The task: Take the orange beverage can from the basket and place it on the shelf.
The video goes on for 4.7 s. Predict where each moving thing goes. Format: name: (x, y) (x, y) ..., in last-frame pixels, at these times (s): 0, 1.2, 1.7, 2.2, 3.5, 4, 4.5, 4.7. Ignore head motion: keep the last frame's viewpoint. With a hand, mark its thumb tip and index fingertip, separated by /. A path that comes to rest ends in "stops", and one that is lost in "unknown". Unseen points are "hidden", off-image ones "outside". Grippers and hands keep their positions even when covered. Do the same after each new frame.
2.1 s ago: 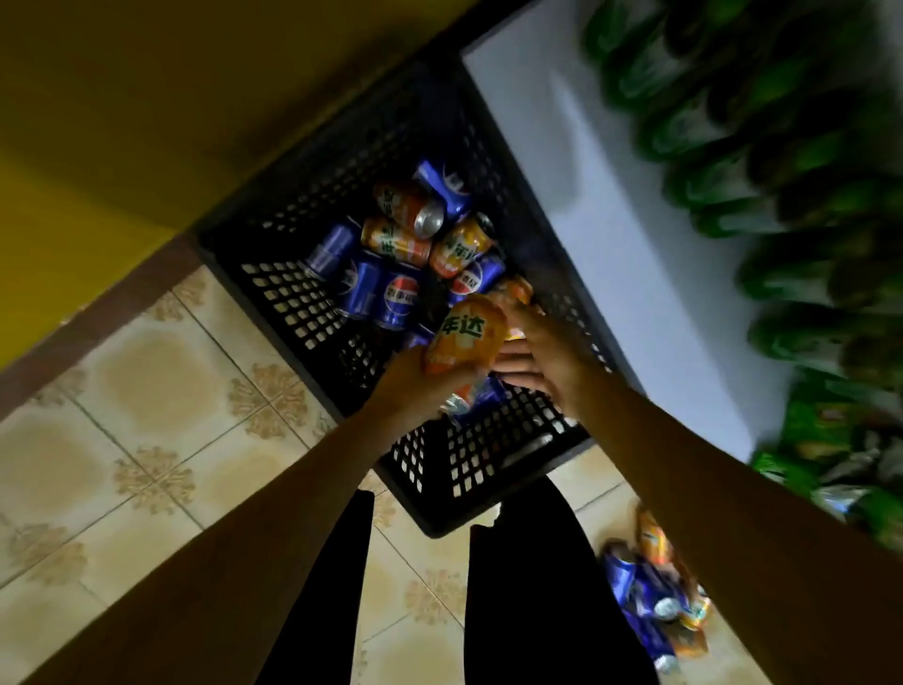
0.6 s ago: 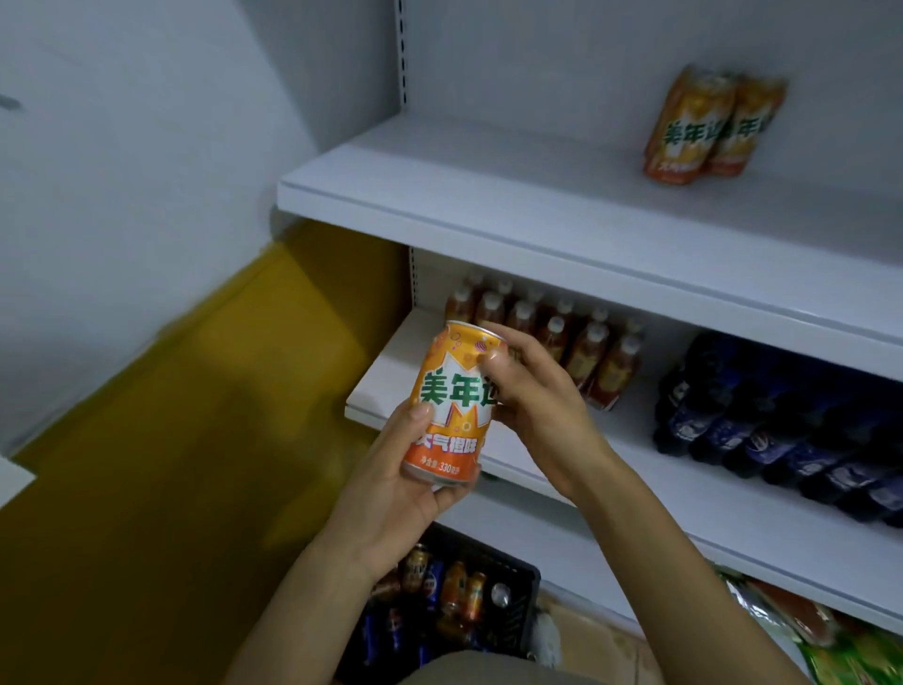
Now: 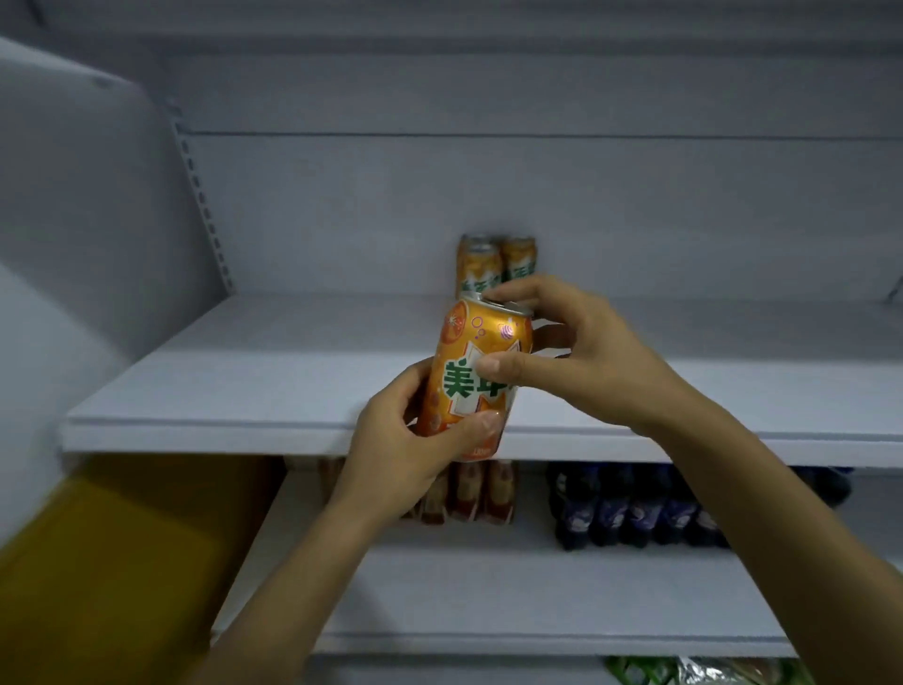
orange Mirinda can: (474, 379) (518, 293) stops
left hand: (493, 415)/(472, 362) (479, 275)/(488, 245) (446, 277)/(469, 219) (63, 613)/(83, 519) outside outside outside outside
right hand: (476, 360)/(480, 297) (520, 286)/(521, 249) (523, 286)/(524, 228) (203, 590)/(153, 488) outside outside outside outside

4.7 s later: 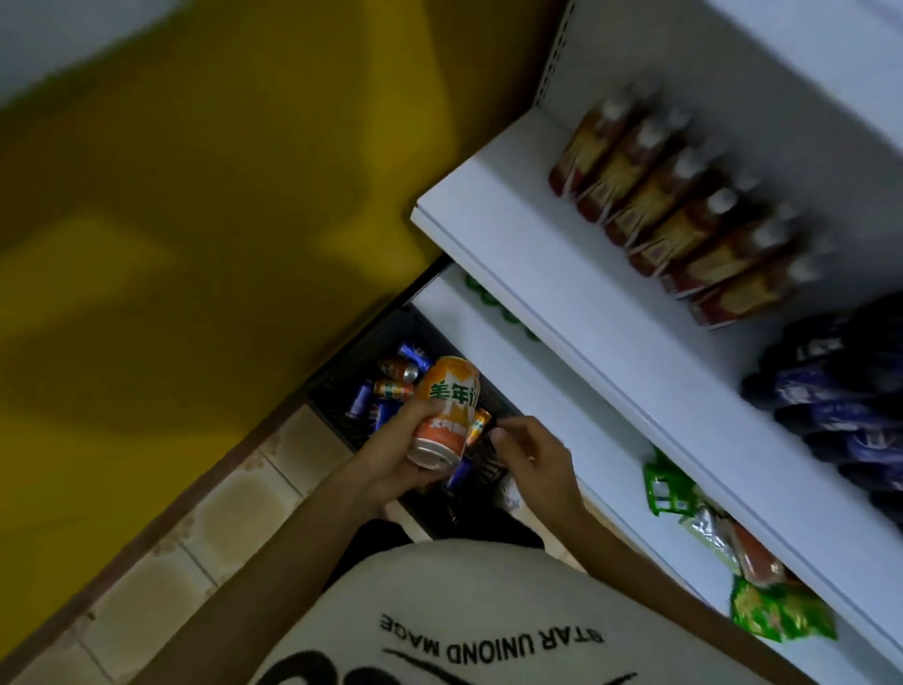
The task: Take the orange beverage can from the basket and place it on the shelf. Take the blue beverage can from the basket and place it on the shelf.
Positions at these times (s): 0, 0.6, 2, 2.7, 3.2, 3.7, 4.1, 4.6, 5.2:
orange Mirinda can: (444, 412) (578, 273) outside outside outside outside stops
left hand: (451, 405)/(453, 406) (505, 267)/(582, 307) outside outside outside outside (357, 313)/(355, 222) (415, 474)/(405, 437) (426, 463)/(410, 448)
right hand: (495, 431)/(492, 429) (688, 146)/(636, 137) outside outside outside outside (446, 321)/(451, 218) (472, 463)/(481, 443) (406, 438)/(422, 435)

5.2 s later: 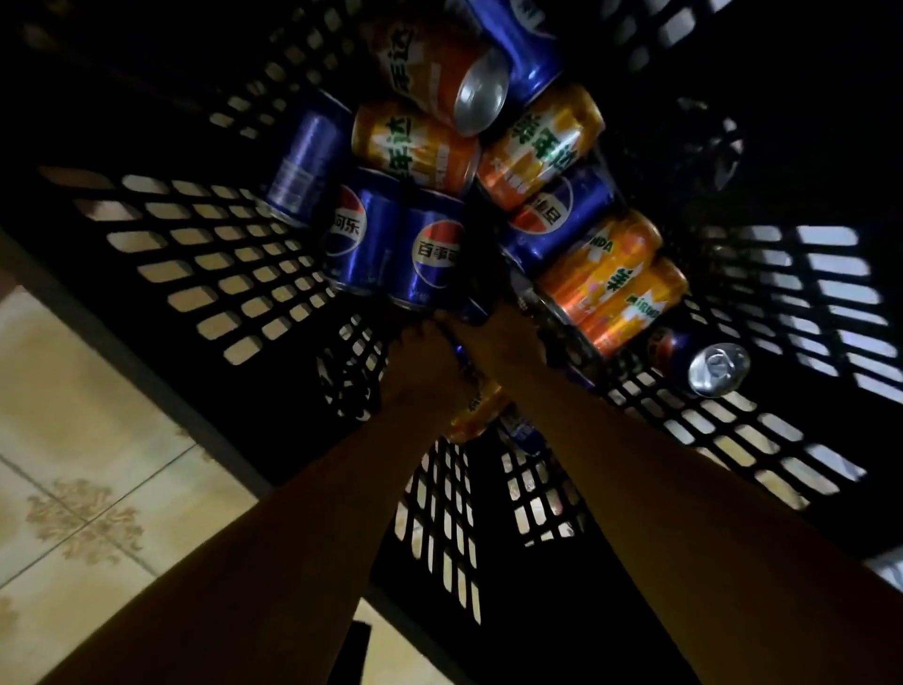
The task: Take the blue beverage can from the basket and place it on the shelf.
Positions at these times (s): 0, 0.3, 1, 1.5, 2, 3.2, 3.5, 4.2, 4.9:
blue Pepsi can: (460, 346) (476, 371) hidden hidden hidden hidden hidden hidden hidden
left hand: (477, 377)/(440, 324) (492, 412)/(448, 331) unknown
right hand: (433, 310)/(477, 297) (456, 329)/(477, 330) unknown

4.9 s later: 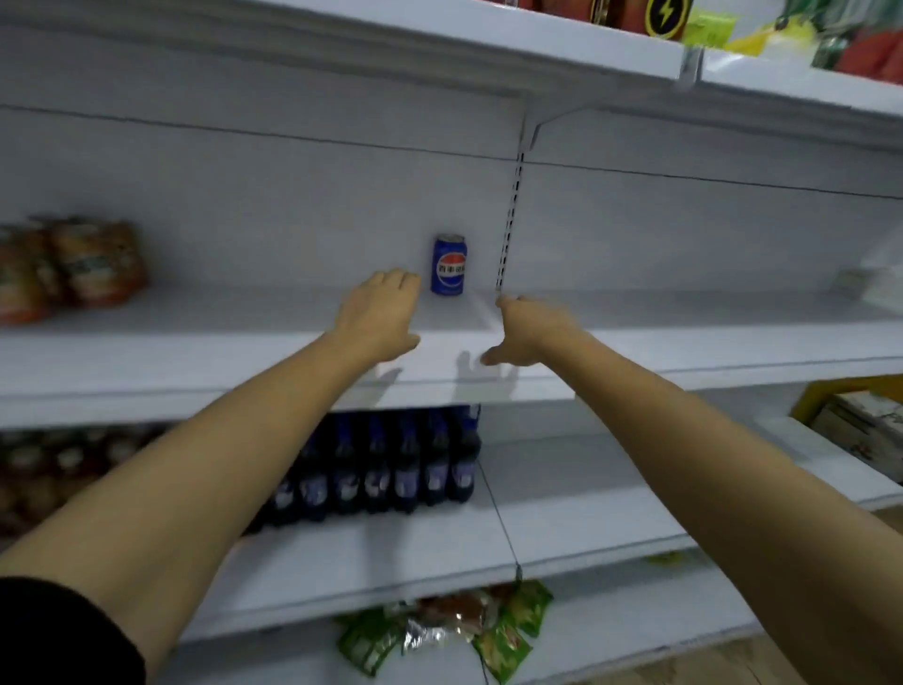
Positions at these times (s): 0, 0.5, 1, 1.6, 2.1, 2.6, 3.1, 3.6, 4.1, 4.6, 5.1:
left hand: (413, 334)/(411, 277) (121, 550)/(124, 448) outside outside outside outside outside outside outside outside outside
right hand: (481, 358)/(501, 304) (338, 557)/(357, 452) outside outside outside outside outside outside outside outside outside

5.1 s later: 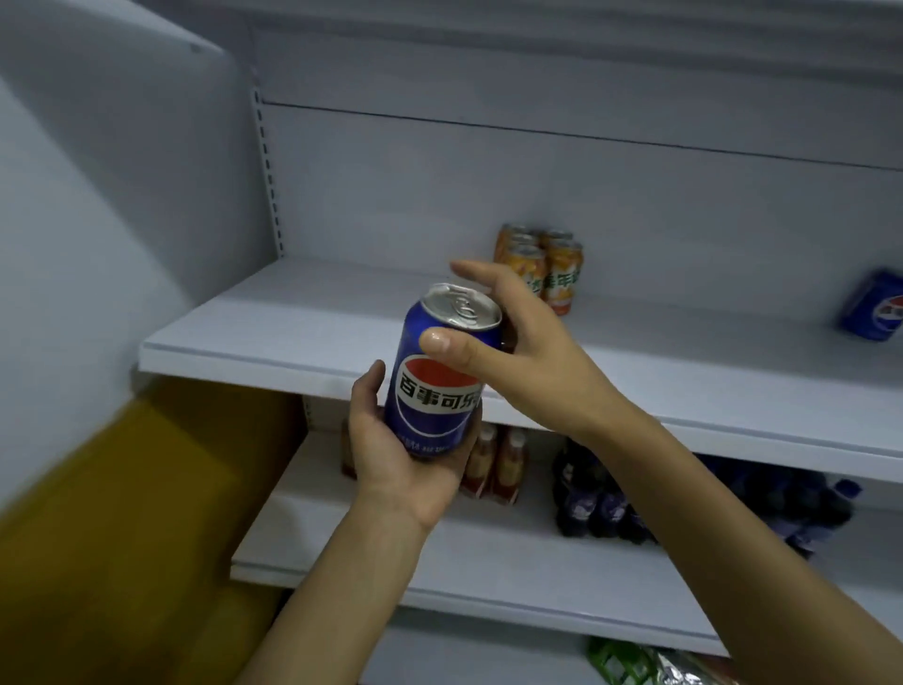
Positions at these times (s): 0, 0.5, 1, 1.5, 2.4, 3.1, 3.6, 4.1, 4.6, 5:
blue Pepsi can: (442, 370) (604, 336) (794, 362) (862, 358) (808, 345) (860, 330) stops
left hand: (391, 360)/(436, 357) (593, 310)/(605, 315) outside/(889, 332) outside outside/(899, 314) (649, 278)/(645, 225) (288, 443)/(280, 340) outside outside outside
right hand: (436, 333)/(440, 259) (630, 276)/(636, 254) (901, 345)/outside outside outside (708, 304)/(706, 215) (380, 435)/(350, 305) outside/(384, 671) outside outside

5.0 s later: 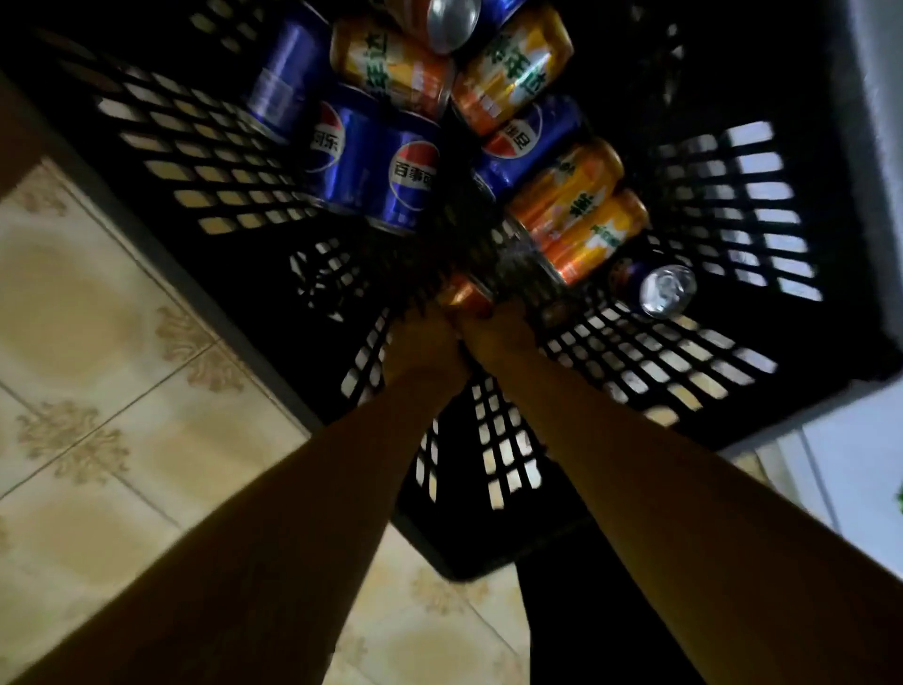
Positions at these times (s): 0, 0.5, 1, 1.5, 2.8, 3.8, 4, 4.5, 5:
orange Mirinda can: (463, 301) (499, 337) hidden hidden hidden hidden hidden hidden hidden
left hand: (468, 341)/(439, 304) (522, 406)/(473, 285) unknown
right hand: (444, 311)/(481, 304) (466, 299)/(478, 326) unknown

